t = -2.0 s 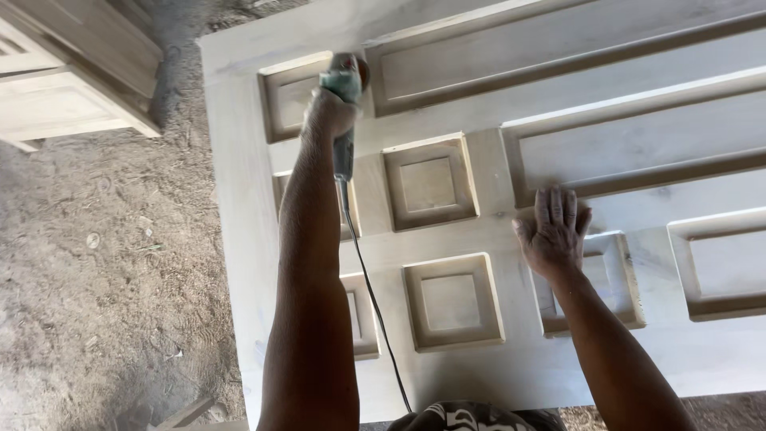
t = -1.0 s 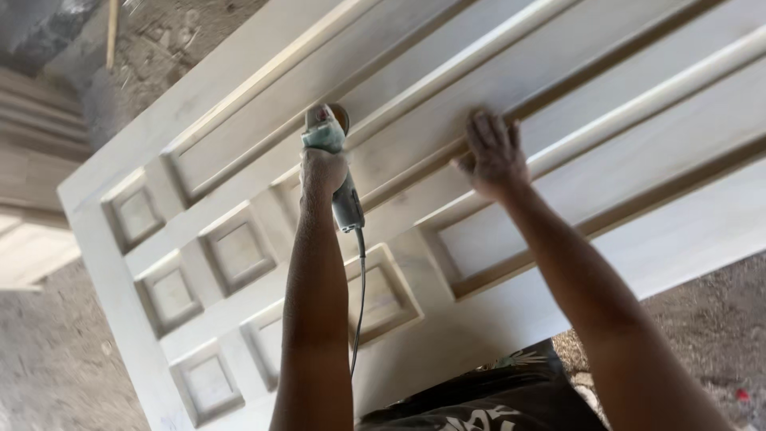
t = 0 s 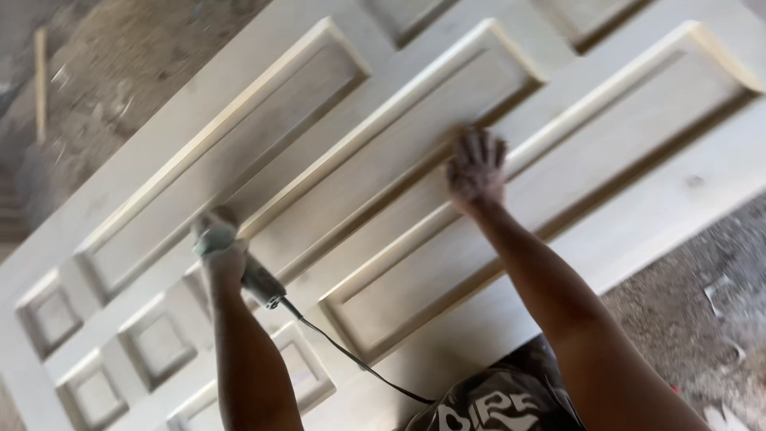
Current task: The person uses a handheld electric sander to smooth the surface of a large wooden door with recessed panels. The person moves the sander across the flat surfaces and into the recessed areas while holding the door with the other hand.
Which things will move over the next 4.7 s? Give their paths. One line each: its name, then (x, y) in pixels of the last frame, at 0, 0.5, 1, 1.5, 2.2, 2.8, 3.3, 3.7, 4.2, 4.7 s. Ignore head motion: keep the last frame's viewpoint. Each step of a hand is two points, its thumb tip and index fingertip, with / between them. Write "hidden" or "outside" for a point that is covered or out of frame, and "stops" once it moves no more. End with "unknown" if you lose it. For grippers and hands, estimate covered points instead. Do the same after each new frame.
green corded electric sander: (233, 254) (452, 85) outside outside (669, 63) (540, 172) outside outside outside outside
left hand: (248, 242)/(226, 224) (465, 69)/(448, 64) outside outside (697, 71)/(639, 59) (579, 174)/(539, 164) outside outside outside outside
right hand: (451, 161)/(461, 132) (550, 92)/(567, 52) outside outside outside outside outside outside outside outside

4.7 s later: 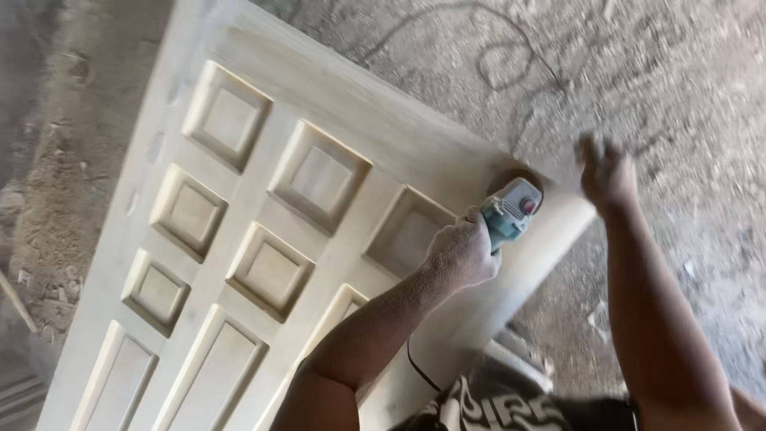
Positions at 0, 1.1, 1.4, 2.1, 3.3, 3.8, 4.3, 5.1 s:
green corded electric sander: (497, 223) (461, 197) (530, 314) outside (621, 286) outside outside outside
left hand: (485, 249)/(467, 215) (475, 203)/(454, 178) (538, 326)/(514, 288) outside (637, 320)/(586, 284) outside outside outside
right hand: (582, 148)/(575, 159) (573, 219)/(582, 203) (509, 392)/(531, 370) outside (653, 336)/(640, 308) outside outside outside

